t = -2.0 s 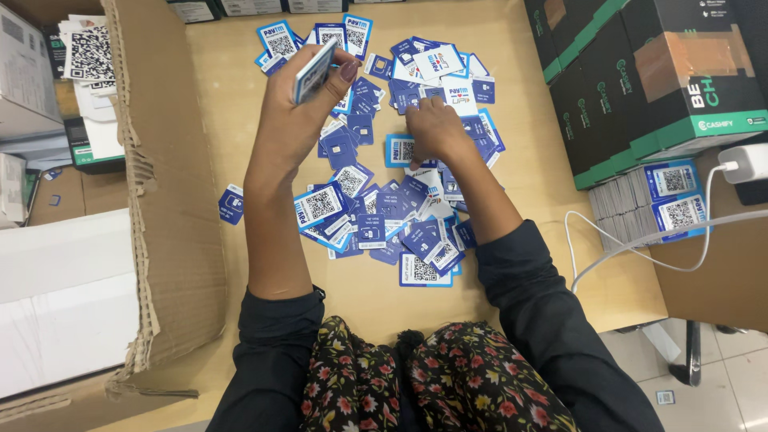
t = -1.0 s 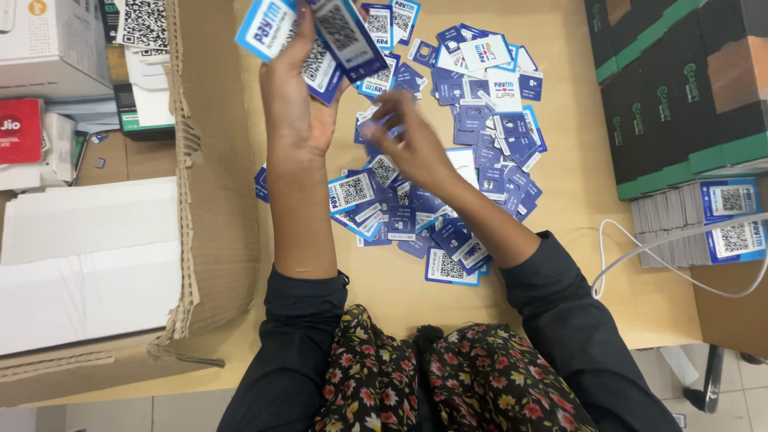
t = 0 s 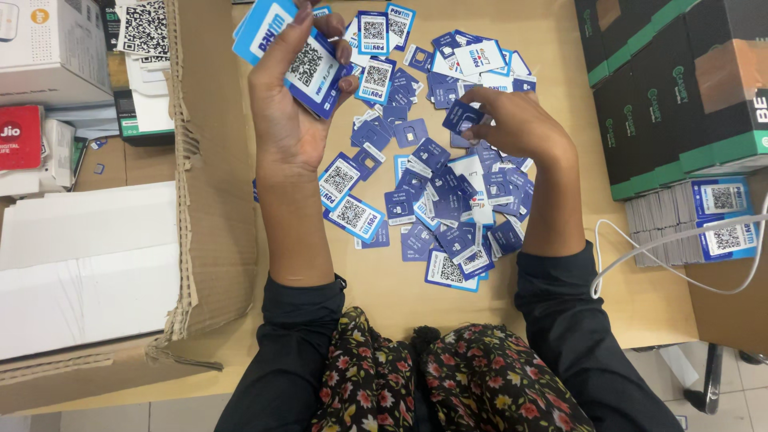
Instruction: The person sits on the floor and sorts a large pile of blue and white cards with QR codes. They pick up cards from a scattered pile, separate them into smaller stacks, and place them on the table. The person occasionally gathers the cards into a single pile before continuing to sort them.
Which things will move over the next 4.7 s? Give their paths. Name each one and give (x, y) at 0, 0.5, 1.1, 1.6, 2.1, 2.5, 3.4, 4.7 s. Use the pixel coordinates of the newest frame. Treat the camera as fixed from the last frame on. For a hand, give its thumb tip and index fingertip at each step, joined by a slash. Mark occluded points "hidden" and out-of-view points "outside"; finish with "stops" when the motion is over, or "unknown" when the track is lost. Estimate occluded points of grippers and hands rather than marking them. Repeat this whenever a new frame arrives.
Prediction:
stack of Paytm QR cards: (296, 58) (297, 51) (306, 47) (426, 74) (431, 94) (394, 61) (334, 48) (271, 43)
pile of blue SIM and QR cards: (454, 174) (487, 169) stops
blue Paytm QR card: (337, 180) (343, 187) (420, 112) hidden hidden hidden hidden hidden
blue Paytm QR card: (354, 216) (359, 209) (418, 183) (418, 183) (418, 183) (418, 183) (409, 192) hidden
left hand: (299, 20)/(311, 7) (327, 24)/(326, 15) (342, 26)/(337, 14) (461, 66)/(480, 64) (467, 123)/(481, 111) (434, 77)/(425, 68) (400, 50)/(380, 36) (299, 13)/(317, 2)
right hand: (468, 134)/(467, 102) (353, 228)/(331, 168) (434, 116)/(420, 103) (449, 107)/(463, 80) (412, 156)/(462, 75) (403, 163)/(472, 47) (415, 218)/(381, 152) (368, 75)/(395, 29)

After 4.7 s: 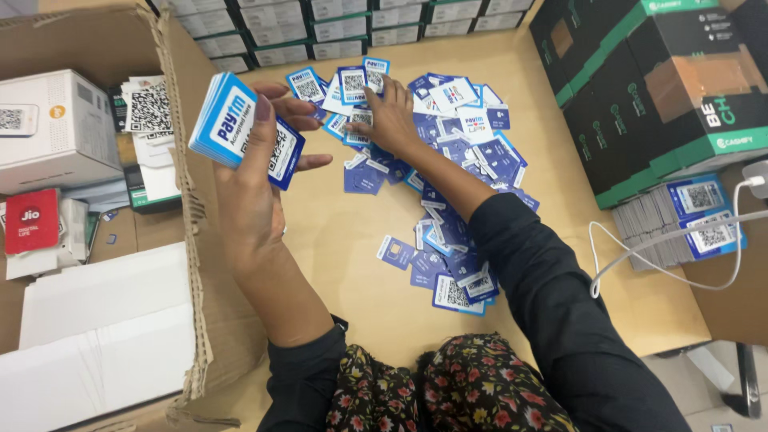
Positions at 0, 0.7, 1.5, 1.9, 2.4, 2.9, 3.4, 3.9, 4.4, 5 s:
stack of Paytm QR cards: (246, 130) (235, 133) (250, 148) (312, 146) (353, 145) (316, 126) (287, 122) (324, 120) (351, 121) (318, 116)
pile of blue SIM and QR cards: (450, 180) (419, 198) (452, 207) stops
blue Paytm QR card: (360, 124) (390, 166) (369, 196) (371, 220) (378, 202) hidden hidden hidden hidden hidden
blue Paytm QR card: hidden hidden (342, 239) (342, 239) (342, 239) (342, 239) (367, 232) (392, 138) (358, 140) hidden
left hand: (266, 104)/(283, 89) (266, 113)/(282, 94) (282, 131)/(300, 109) (352, 144)/(367, 123) (393, 163)/(379, 145) (347, 128)/(346, 122) (349, 119)/(320, 111) (389, 144)/(352, 113) (388, 121)/(393, 110) (386, 128)/(350, 90)
right hand: (347, 129)/(366, 86) (406, 187)/(374, 174) (379, 214)/(383, 194) (369, 234)/(352, 188) (417, 187)/(402, 179) (406, 148)/(389, 122) (383, 222)/(366, 206) (419, 129)/(424, 94) (391, 128)/(394, 100) (368, 246)/(370, 177)

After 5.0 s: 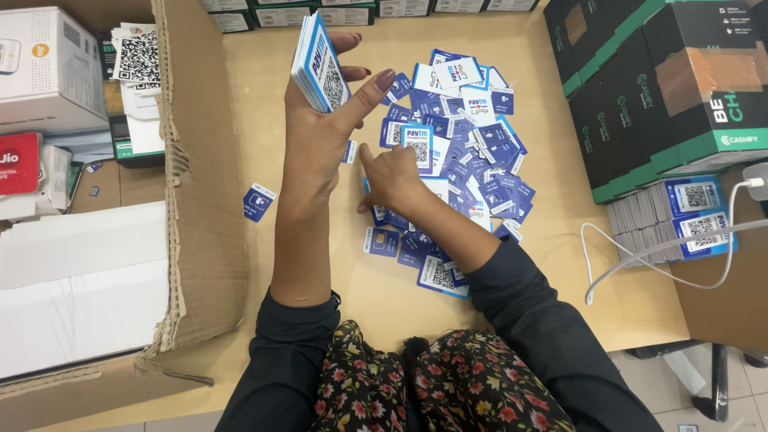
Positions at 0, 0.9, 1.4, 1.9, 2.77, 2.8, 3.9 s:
stack of Paytm QR cards: (320, 66) (334, 73) (363, 89) (323, 78) (428, 132) (426, 129) (333, 77)
blue Paytm QR card: (377, 202) (401, 115) (374, 97) hidden hidden hidden hidden
blue Paytm QR card: (416, 148) (416, 148) (416, 148) (419, 155) (436, 134) (434, 131) hidden
Paytm QR card with white back: hidden (438, 155) (438, 155) (432, 163) (422, 177) (422, 176) (427, 166)
left hand: (390, 85)/(356, 43) (398, 103)/(360, 66) (399, 97)/(397, 81) (360, 70)/(348, 38) (448, 150)/(456, 148) (445, 149)/(454, 143) (333, 54)/(352, 36)
right hand: (362, 217)/(370, 148) (431, 101)/(429, 93) (416, 91)/(429, 103) (426, 168)/(412, 129) (450, 142)/(449, 140) (449, 142)/(448, 140) (426, 173)/(428, 126)

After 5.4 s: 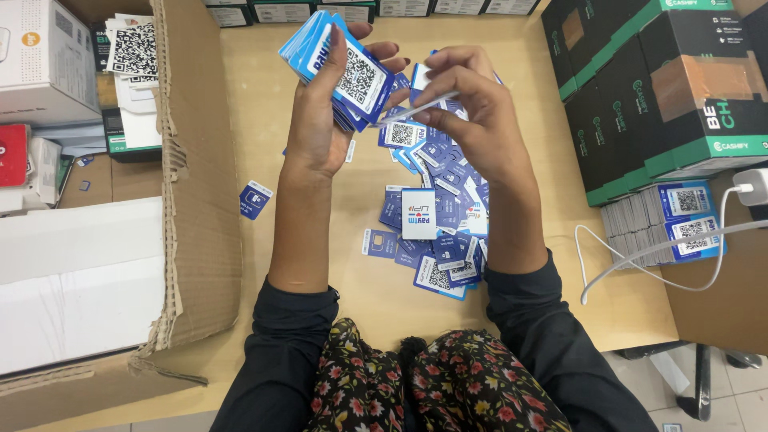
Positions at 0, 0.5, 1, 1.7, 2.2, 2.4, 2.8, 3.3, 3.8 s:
stack of Paytm QR cards: (342, 72) (396, 124) (377, 95) (333, 84) (375, 86) (401, 107) (331, 76) (287, 69) (321, 64)
Paytm QR card with white back: (418, 109) (424, 136) (383, 102) hidden hidden hidden hidden hidden hidden
Paytm QR card with white back: (419, 214) (419, 214) (419, 214) (427, 214) (465, 94) (431, 114) (346, 68) hidden hidden
Paytm QR card with white back: (462, 73) (462, 73) (462, 73) (462, 73) (462, 73) (462, 73) (451, 76) (445, 77) (447, 84)
left hand: (330, 33)/(365, 32) (382, 67)/(427, 85) (394, 66)/(414, 81) (312, 52)/(370, 61) (410, 103)/(407, 81) (427, 101)/(436, 96) (299, 24)/(334, 28) (302, 62)/(307, 25) (364, 59)/(357, 32)
right hand: (415, 122)/(418, 101) (442, 129)/(433, 127) (448, 121)/(426, 100) (424, 222)/(407, 187) (478, 144)/(481, 143) (414, 167)/(425, 152) (454, 81)/(458, 67) (423, 96)/(441, 60) (455, 102)/(454, 87)

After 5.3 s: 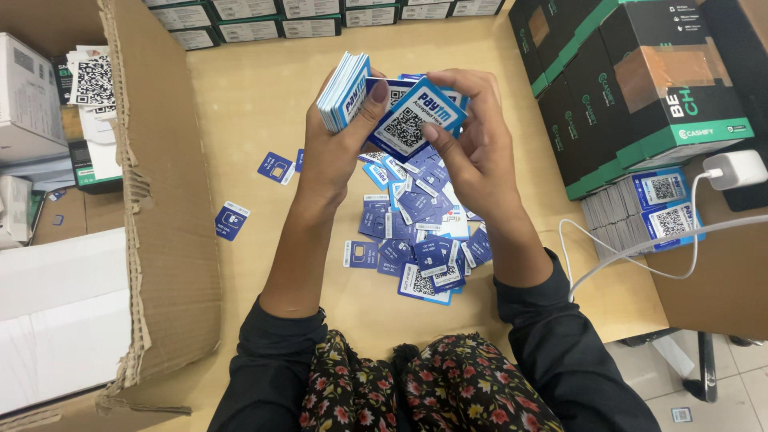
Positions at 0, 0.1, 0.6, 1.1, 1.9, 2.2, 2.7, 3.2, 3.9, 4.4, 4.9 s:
stack of Paytm QR cards: (346, 94) (359, 106) (403, 146) (355, 105) (344, 95) (376, 105) (372, 104) (332, 96) (337, 96) (334, 99) (319, 96)
Paytm QR card with white back: (418, 120) (421, 121) (423, 132) (362, 105) hidden hidden hidden hidden hidden hidden hidden
blue Paytm QR card: hidden hidden hidden (448, 101) (435, 111) (420, 131) (385, 106) hidden hidden hidden hidden
blue Paytm QR card: hidden hidden hidden hidden hidden hidden hidden (439, 118) (431, 61) (355, 89) (340, 97)
blue Paytm QR card: hidden hidden hidden (415, 90) (415, 90) (415, 90) (415, 90) (415, 90) (415, 90) (415, 90) (391, 100)
left hand: (381, 87)/(383, 81) (375, 89)/(399, 95) (363, 100)/(442, 115) (359, 88)/(378, 66) (393, 115)/(373, 73) (417, 140)/(408, 98) (409, 133)/(406, 93) (356, 90)/(354, 60) (378, 104)/(358, 66) (345, 74)/(358, 55) (319, 65)/(338, 50)
right hand: (424, 123)/(443, 76) (429, 125)/(444, 77) (437, 125)/(432, 71) (433, 131)/(454, 99) (456, 94)/(451, 87) (444, 107)/(443, 92) (451, 95)/(445, 71) (435, 148)/(432, 97) (451, 84)/(455, 80) (450, 93)/(423, 78) (397, 134)/(396, 107)

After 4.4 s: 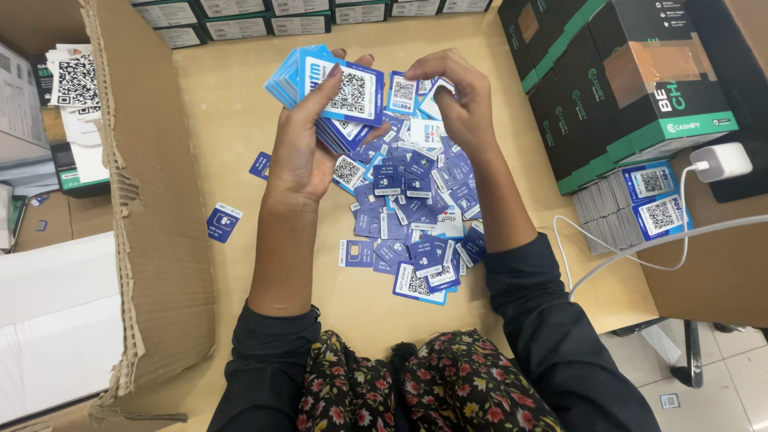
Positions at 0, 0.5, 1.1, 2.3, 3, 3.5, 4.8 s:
stack of Paytm QR cards: (322, 102) (306, 100) (292, 99) (385, 229) (337, 204) (332, 202) (339, 207)
pile of blue SIM and QR cards: (416, 194) (415, 190) (415, 199) (423, 220) (423, 205) (421, 209) (424, 216)
blue Paytm QR card: (343, 91) (328, 100) (315, 98) hidden hidden hidden hidden
blue Paytm QR card: (402, 94) (379, 100) hidden (400, 224) (337, 202) hidden hidden
Paytm QR card with white back: hidden hidden hidden hidden (460, 133) (460, 133) (448, 151)
left hand: (332, 76)/(344, 56) (305, 68)/(324, 52) (290, 68)/(306, 45) (368, 183)/(414, 208) (304, 186)/(348, 178) (274, 184)/(345, 180) (285, 185)/(351, 177)
right hand: (439, 93)/(412, 79) (387, 135)/(385, 107) (344, 147)/(357, 112) (407, 222)/(388, 143) (372, 236)/(355, 191) (411, 166)/(417, 139) (449, 165)/(463, 140)

